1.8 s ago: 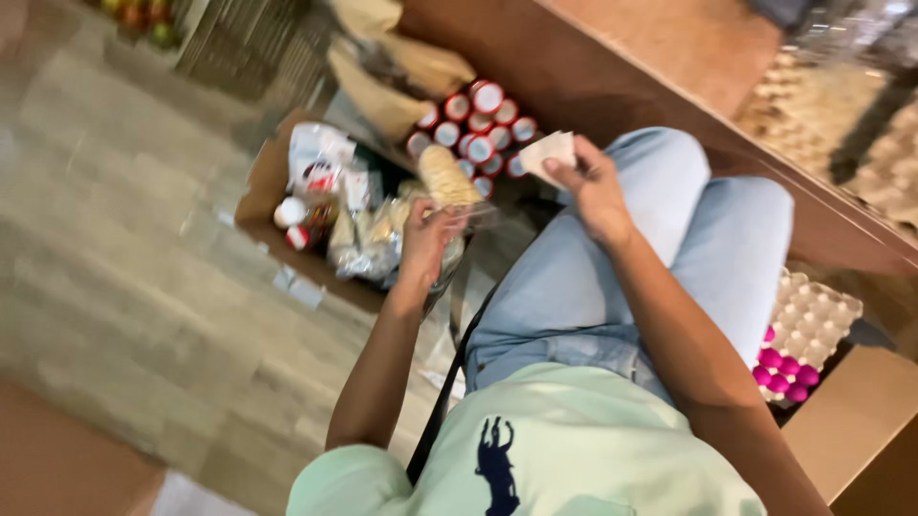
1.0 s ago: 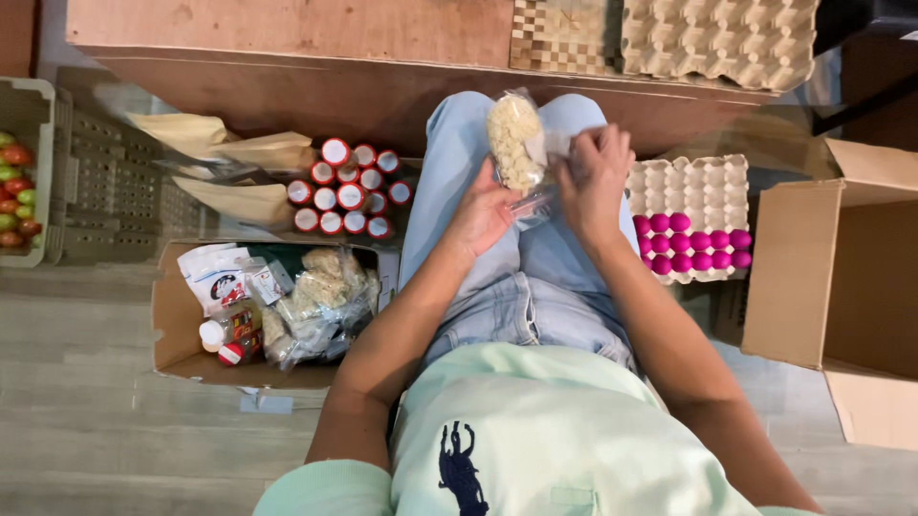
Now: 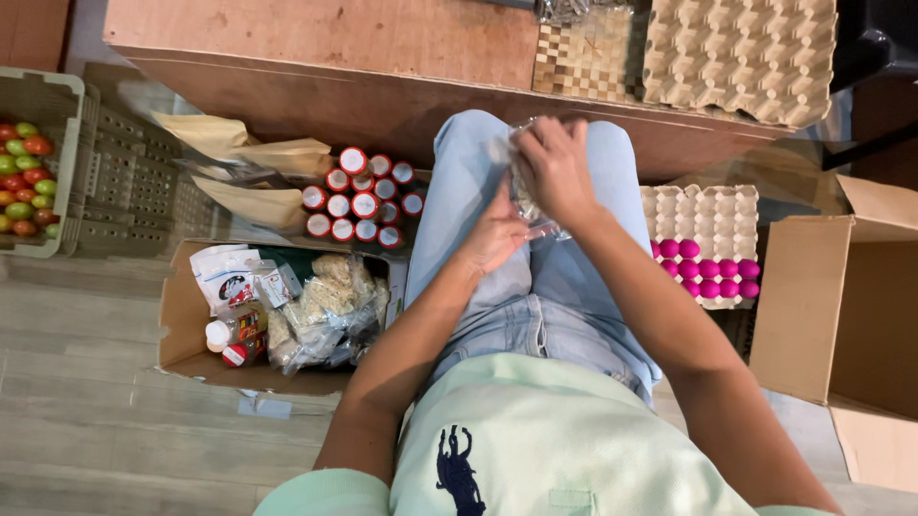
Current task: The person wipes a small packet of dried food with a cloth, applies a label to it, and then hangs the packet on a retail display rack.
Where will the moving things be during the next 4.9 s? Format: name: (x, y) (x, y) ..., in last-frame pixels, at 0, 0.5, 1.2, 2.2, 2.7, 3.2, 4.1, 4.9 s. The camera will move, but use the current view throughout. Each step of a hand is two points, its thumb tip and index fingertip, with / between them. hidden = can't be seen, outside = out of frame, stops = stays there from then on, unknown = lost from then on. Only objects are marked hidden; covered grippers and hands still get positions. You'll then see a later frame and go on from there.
clear packet of almond flakes: (528, 179) (536, 168) (550, 181) (565, 201) (567, 200) (569, 203) (522, 165) (548, 183)
small white wiping cloth: (505, 149) (534, 216) (571, 173) (567, 138) (587, 135) (595, 145) (523, 242) (524, 247)
left hand: (534, 229)/(517, 158) (532, 226)/(516, 164) (540, 234)/(535, 160) (553, 243)/(549, 170) (551, 246)/(549, 173) (551, 247)/(555, 178) (484, 142)/(529, 129) (466, 193)/(519, 167)
right hand: (516, 152)/(515, 147) (541, 230)/(540, 217) (573, 185)/(585, 182) (569, 144)/(579, 151) (594, 142)/(599, 145) (590, 168)/(590, 155) (535, 242)/(529, 234) (552, 253)/(530, 238)

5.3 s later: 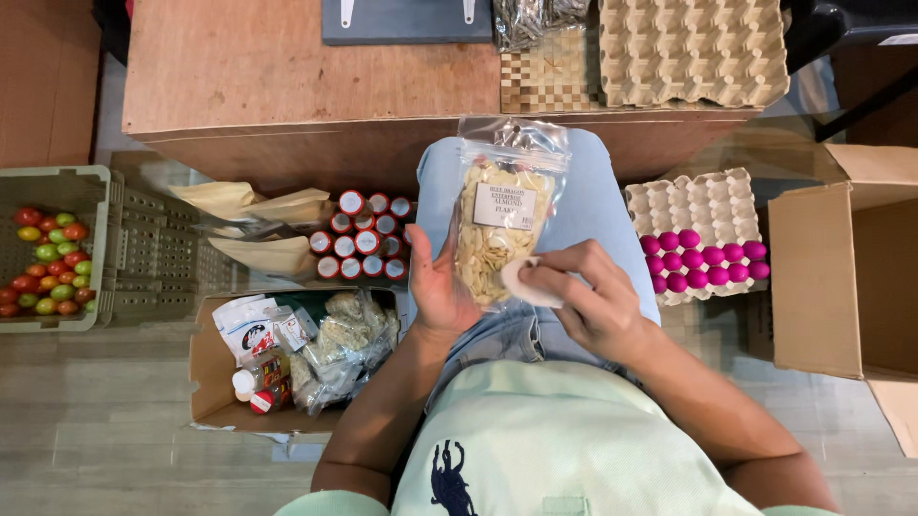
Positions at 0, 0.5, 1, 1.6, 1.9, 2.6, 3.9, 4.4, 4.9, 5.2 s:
clear packet of almond flakes: (505, 215) (514, 202) (493, 225) (502, 235) (496, 230) (501, 242) (470, 227) (424, 219) (340, 126) outside
small white wiping cloth: (528, 282) (457, 260) (527, 154) (540, 165) (531, 150) (512, 173) (532, 162) (535, 112) (374, 18) outside
left hand: (410, 229)/(475, 186) (418, 249)/(471, 220) (399, 240)/(470, 179) (403, 241)/(488, 185) (396, 240)/(479, 182) (406, 241)/(487, 191) (370, 245)/(451, 176) (329, 237)/(404, 164) (359, 149)/(351, 100) outside
right hand: (542, 287)/(521, 272) (473, 267)/(456, 264) (545, 163)/(523, 153) (523, 185)/(518, 173) (511, 161)/(507, 143) (484, 183)/(472, 186) (510, 176)/(507, 161) (525, 69)/(488, 61) (332, 48)/(327, 42) outside

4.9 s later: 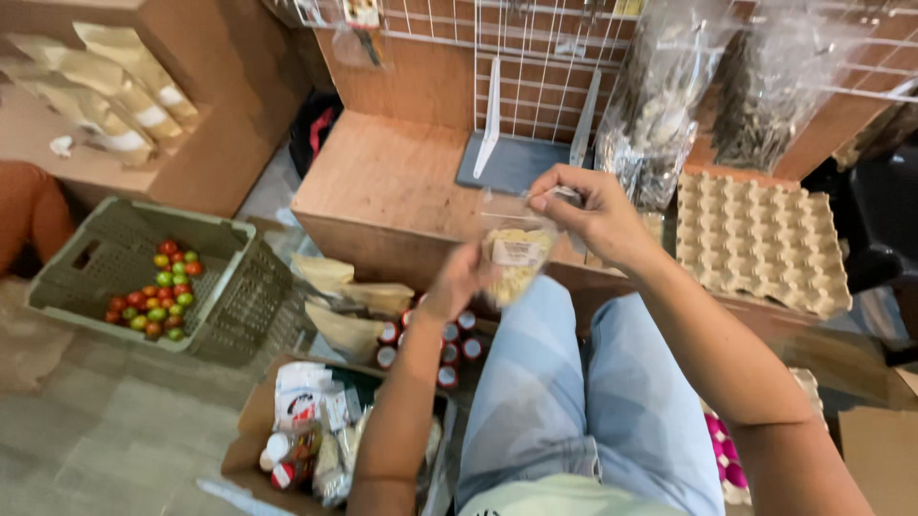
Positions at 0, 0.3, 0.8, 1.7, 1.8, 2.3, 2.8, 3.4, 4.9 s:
clear packet of almond flakes: (514, 251) (521, 169) (508, 71) (508, 61) (509, 65) (514, 58) hidden hidden hidden
small white wiping cloth: (565, 196) (560, 120) (552, 22) (546, 17) (544, 21) (551, 86) (465, 279) (425, 359) (433, 383)
left hand: (508, 268)/(508, 235) (522, 129)/(517, 119) (505, 21)/(503, 21) (511, 12)/(509, 8) (510, 16)/(509, 13) (490, 60)/(471, 44) (471, 294)/(462, 289) (368, 393)/(362, 389) (374, 454)/(377, 460)
right hand: (532, 206)/(529, 202) (521, 130)/(524, 123) (521, 24)/(519, 24) (524, 14)/(524, 20) (523, 18)/(523, 24) (555, 79)/(550, 64) (473, 276)/(472, 277) (424, 350)/(425, 344) (436, 376)/(426, 373)

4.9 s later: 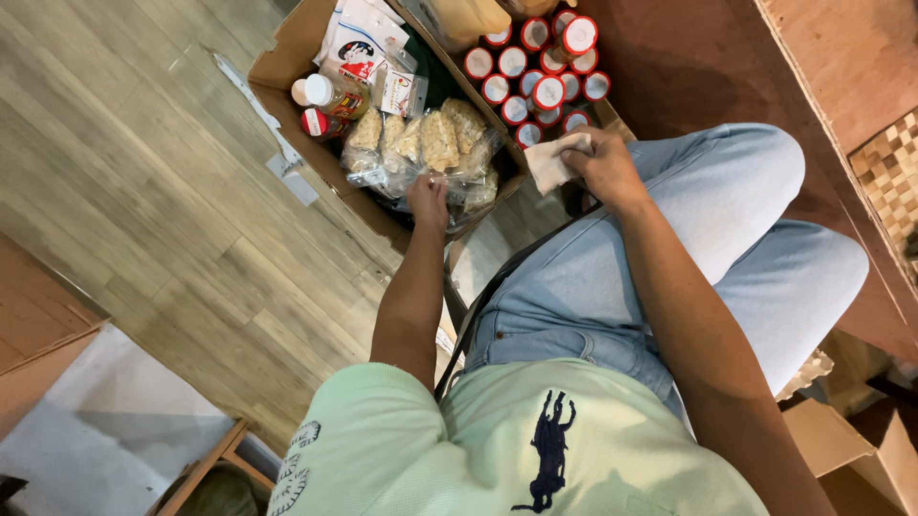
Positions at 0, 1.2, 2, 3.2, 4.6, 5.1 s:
small white wiping cloth: (554, 161) outside (739, 282) (815, 214) (768, 260) (743, 248)
clear packet of almond flakes: (439, 146) (750, 170) (725, 210) (717, 228) (717, 207) (752, 229)
left hand: (430, 169)/(427, 173) (693, 160)/(716, 142) (677, 188)/(698, 187) (694, 207)/(715, 194) (656, 194)/(664, 206) (706, 207)/(720, 220)
right hand: (562, 155)/(555, 144) (913, 180)/outside (709, 323)/(718, 280) (821, 223)/(832, 200) (717, 317)/(712, 275) (763, 247)/(758, 235)

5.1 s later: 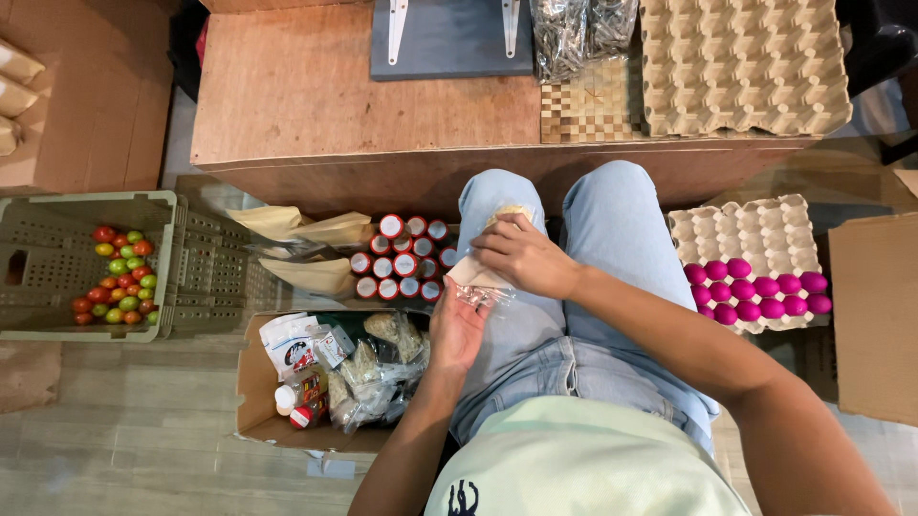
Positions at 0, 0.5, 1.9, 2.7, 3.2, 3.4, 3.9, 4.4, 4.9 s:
small white wiping cloth: (475, 274) (465, 253) (535, 177) (526, 188) (484, 254) (486, 243) (521, 214) (574, 247) (527, 190)
clear packet of almond flakes: (496, 249) (495, 244) (496, 251) (492, 234) (453, 242) (430, 228) (442, 205) (500, 200) (537, 228)
left hand: (445, 273)/(464, 268) (445, 277)/(465, 269) (442, 277)/(464, 261) (437, 266)/(450, 237) (421, 231)/(460, 211) (415, 220)/(439, 196) (450, 209)/(454, 178) (453, 203)/(490, 162) (458, 219)/(527, 191)
right hand: (476, 265)/(477, 259) (472, 282)/(476, 278) (544, 189)/(542, 181) (512, 201)/(518, 174) (486, 274)/(475, 279) (497, 279)/(483, 263) (516, 252)/(531, 199) (570, 295)/(559, 276) (531, 260)/(502, 221)

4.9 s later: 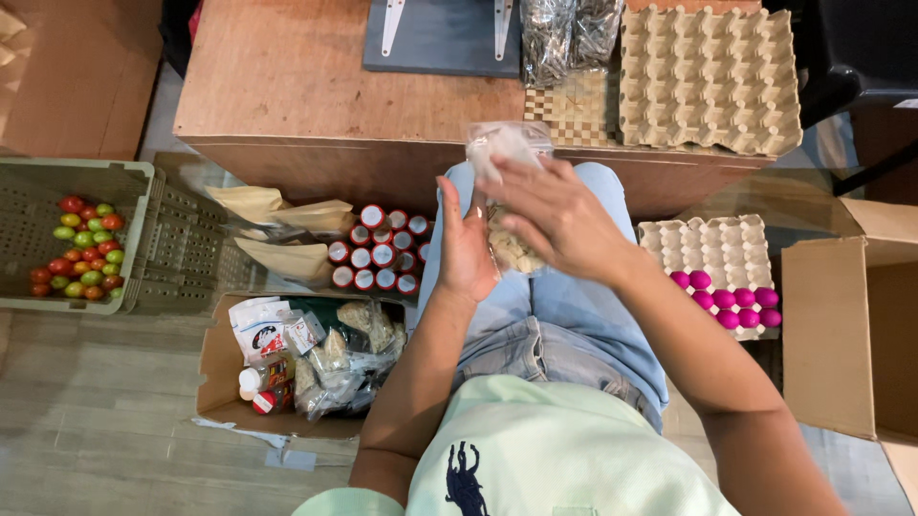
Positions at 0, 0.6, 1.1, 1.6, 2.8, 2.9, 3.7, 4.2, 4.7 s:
small white wiping cloth: (501, 155) (518, 141) (535, 181) (530, 176) (578, 127) (607, 126) (559, 194) (570, 197) (564, 211)
clear packet of almond flakes: (511, 204) (520, 210) (484, 187) (504, 200) (531, 223) (522, 219) (522, 216) (523, 214) (530, 217)
left hand: (437, 188)/(504, 169) (443, 184)/(505, 162) (441, 170)/(485, 141) (458, 182)/(510, 159) (523, 218)/(528, 181) (509, 215)/(523, 187) (536, 232)/(523, 177) (542, 226)/(532, 176) (547, 243)/(539, 185)
right hand: (500, 221)/(477, 185) (508, 225)/(489, 173) (557, 261)/(537, 219) (539, 239)/(522, 180) (553, 139)/(553, 153) (619, 105)/(576, 86) (573, 129)/(564, 152) (556, 193)/(586, 127) (568, 186)/(574, 184)

